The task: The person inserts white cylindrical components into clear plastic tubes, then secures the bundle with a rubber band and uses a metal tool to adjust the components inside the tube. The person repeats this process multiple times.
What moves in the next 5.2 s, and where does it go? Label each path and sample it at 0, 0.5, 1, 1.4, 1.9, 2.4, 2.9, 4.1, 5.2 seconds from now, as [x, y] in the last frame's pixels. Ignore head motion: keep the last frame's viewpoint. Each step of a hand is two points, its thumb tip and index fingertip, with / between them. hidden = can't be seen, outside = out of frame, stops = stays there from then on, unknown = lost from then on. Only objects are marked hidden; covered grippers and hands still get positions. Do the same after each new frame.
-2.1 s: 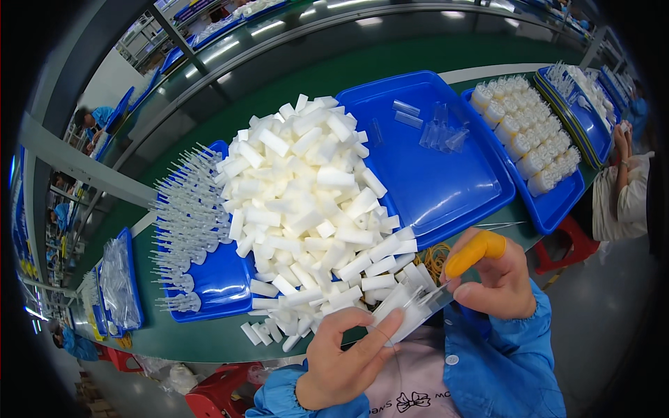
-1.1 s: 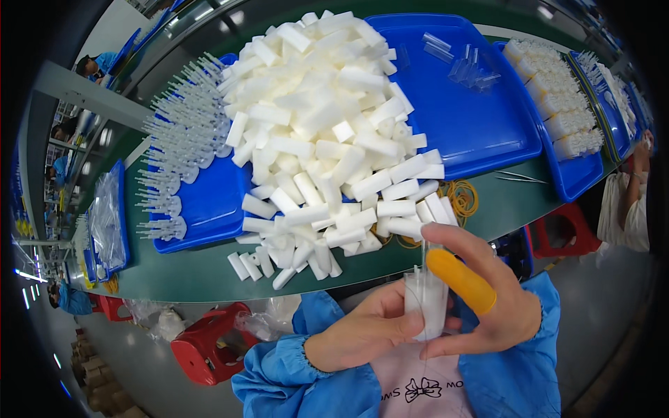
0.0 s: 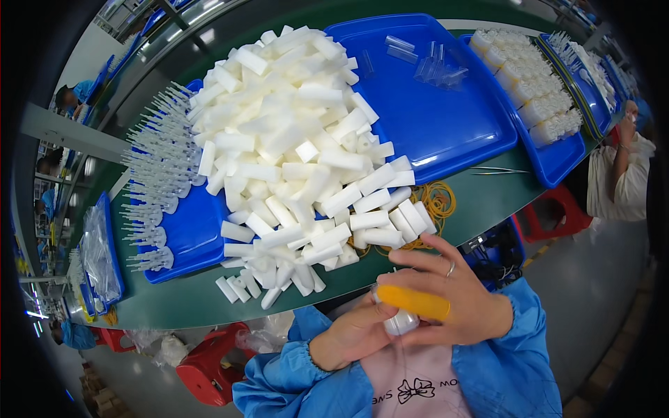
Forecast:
pronged holder with white foam bundle: [397, 313] [382, 304] [389, 301] [385, 308] [391, 310] [387, 293] [362, 281] [323, 264] [394, 314]
yellow rubber band: hidden [437, 203] [461, 189] [478, 196] [437, 269] [434, 271] [435, 259] [380, 261] [444, 274]
left hand: [388, 303]/[417, 286] [384, 309]/[415, 284] [416, 330]/[423, 282] [420, 336]/[416, 284] [425, 294]/[413, 262] [426, 289]/[410, 245] [405, 279]/[388, 237] [373, 269]/[343, 214] [422, 346]/[427, 231]
right hand: [406, 339]/[393, 293] [449, 202]/[452, 194] [479, 186]/[487, 178] [493, 193]/[500, 185] [444, 280]/[461, 264] [434, 294]/[449, 274] [468, 240]/[466, 226] [477, 200]/[487, 177] [546, 218]/[475, 223]

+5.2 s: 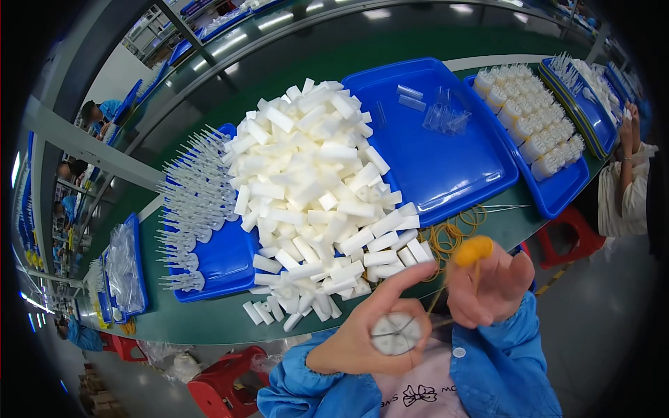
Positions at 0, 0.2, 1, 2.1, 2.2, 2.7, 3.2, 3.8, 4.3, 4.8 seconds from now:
pronged holder with white foam bundle: [396, 333] [412, 305] [397, 325] [368, 297] [370, 298] [395, 308] [399, 307] [405, 308] [402, 302] [401, 314]
yellow rubber band: [436, 301] [430, 302] [410, 304] [381, 303] [383, 303] [393, 322] [395, 320] [402, 319] [399, 311] [402, 319]
metal tweezers: [504, 208] [504, 208] [504, 208] [513, 219] [510, 222] [486, 249] [447, 232] [460, 231] [442, 238] [447, 234]
left hand: [418, 361]/[428, 266] [427, 318]/[405, 239] [407, 313]/[398, 276] [374, 310]/[386, 270] [372, 311]/[391, 272] [425, 335]/[415, 287] [428, 330]/[421, 289] [423, 335]/[429, 293] [429, 319]/[419, 283] [401, 322]/[420, 288]
right hand: [523, 254]/[457, 261] [428, 319]/[400, 303] [439, 323]/[416, 269] [527, 228]/[528, 220] [522, 237]/[526, 228] [470, 257]/[451, 266] [435, 250]/[424, 269] [445, 246]/[432, 265] [421, 264]/[414, 272] [438, 244]/[425, 261]

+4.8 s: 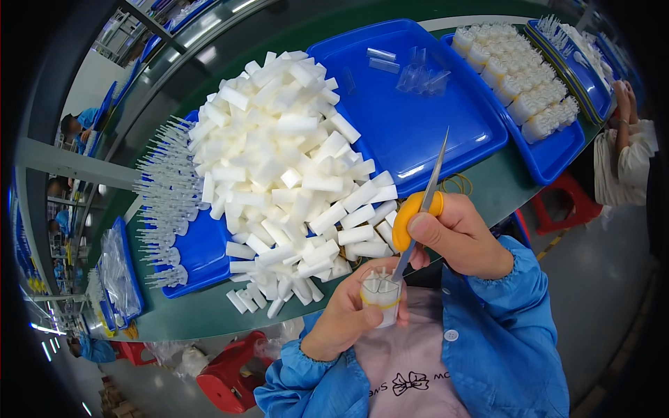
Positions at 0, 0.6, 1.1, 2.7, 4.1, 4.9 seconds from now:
pronged holder with white foam bundle: [380, 299] [381, 305] [381, 302] [384, 278] [417, 287] [415, 282]
yellow rubber band: [382, 304] [381, 308] [381, 306] [383, 275] [412, 278] [409, 274]
metal tweezers: [423, 207] [409, 225] [409, 227] [486, 171] stops
left hand: [377, 310]/[402, 267] [381, 315]/[387, 270] [384, 315]/[385, 270] [365, 281]/[389, 245] [392, 287]/[419, 257] [397, 283]/[416, 248]
right hand: [412, 219]/[402, 239] [398, 246]/[388, 266] [397, 247]/[387, 265] [483, 223]/[489, 187] [412, 318]/[413, 253] [409, 311]/[408, 251]

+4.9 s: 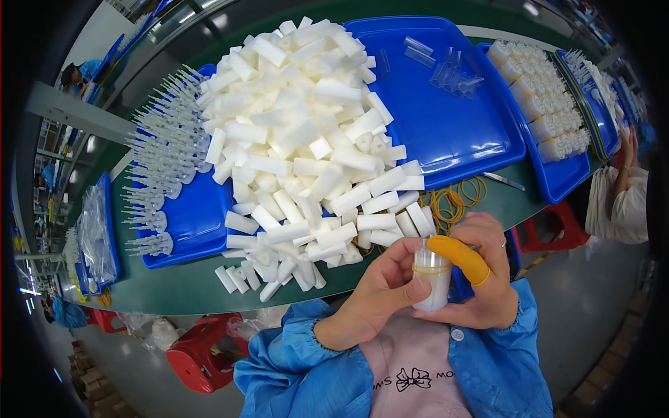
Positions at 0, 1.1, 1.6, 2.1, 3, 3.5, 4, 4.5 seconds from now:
pronged holder with white foam bundle: [431, 278] [433, 283] [528, 213] [584, 159] stops
pronged plastic holder: hidden hidden hidden hidden [146, 230] [125, 247] [140, 254] [149, 262]
bunch of clear plastic tubes: [456, 76] [456, 76] [456, 76] [456, 76] [447, 79] [462, 109] stops
left hand: [423, 277]/[435, 244] [430, 291]/[433, 240] [376, 342]/[374, 312] [161, 213]/[151, 202] [147, 236]/[139, 229] [120, 279]/[120, 254] [137, 284]/[133, 260] [144, 290]/[139, 265]
right hand: [423, 308]/[437, 245] [425, 329]/[443, 253] [546, 237]/[561, 192] [584, 159]/[597, 153] [464, 94]/[443, 81] [442, 237]/[442, 208] [382, 284]/[377, 260] [387, 269]/[391, 247]

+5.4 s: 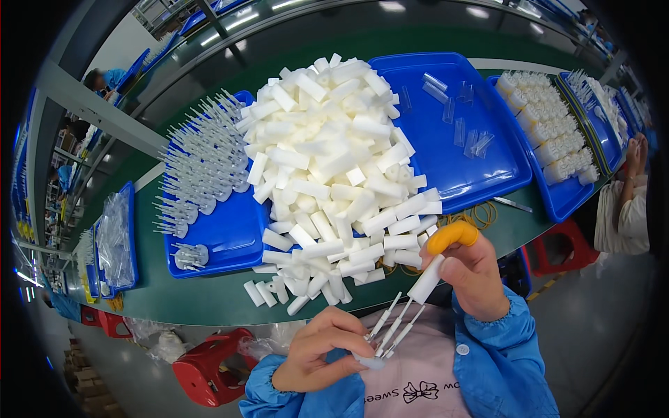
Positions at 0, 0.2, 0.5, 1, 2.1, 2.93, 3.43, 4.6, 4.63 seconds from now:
pronged plastic holder: [385, 341] [387, 339] [380, 328] [263, 314] [298, 327] [361, 330] [355, 328] [313, 302] [303, 297]
white foam piece: [426, 280] [427, 281] [399, 328] [258, 307] [302, 322] [373, 335] hidden hidden hidden
white foam piece: hidden hidden hidden hidden [373, 290] [377, 298] [380, 305] hidden hidden
left hand: [367, 363]/[370, 349] [368, 364]/[373, 348] [370, 355]/[372, 340] [267, 338]/[255, 329] [292, 345]/[280, 341] [341, 362]/[352, 355] [338, 364]/[359, 356] [309, 328]/[297, 314] [297, 325]/[285, 312]
right hand: [444, 264]/[433, 245] [442, 266]/[432, 251] [415, 318]/[412, 302] [354, 308]/[353, 272] [373, 295]/[377, 272] [384, 284]/[369, 273] [391, 290]/[380, 278] [356, 273]/[349, 249] [349, 265]/[345, 243]

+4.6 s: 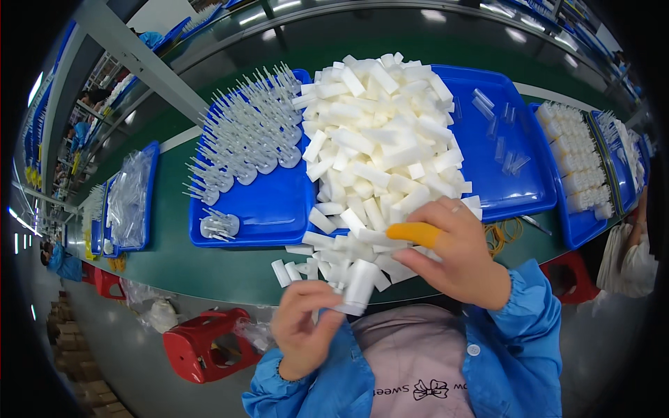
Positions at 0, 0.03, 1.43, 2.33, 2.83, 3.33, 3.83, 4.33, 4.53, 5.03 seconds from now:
pronged plastic holder: [354, 288] [345, 282] [387, 326] [325, 296] [278, 291] [275, 289] [275, 284] [285, 281] [326, 314] [369, 315]
white foam piece: [383, 239] [382, 239] [409, 299] hidden hidden hidden hidden hidden hidden hidden
white foam piece: hidden hidden hidden hidden hidden hidden hidden hidden [376, 264] [402, 268]
left hand: [346, 314]/[336, 299] [335, 310]/[324, 296] [370, 363]/[374, 350] [320, 322]/[299, 304] [263, 315]/[257, 302] [256, 315]/[252, 300] [257, 313]/[252, 294] [272, 307]/[265, 293] [306, 334]/[303, 324] [354, 345]/[357, 341]
right hand: [403, 263]/[401, 240] [395, 256]/[395, 233] [417, 284]/[410, 276] [377, 289]/[365, 258] [353, 264]/[349, 254] [356, 264]/[351, 259] [358, 263]/[346, 253] [362, 265]/[344, 253] [398, 266]/[386, 241] [407, 257]/[405, 235]

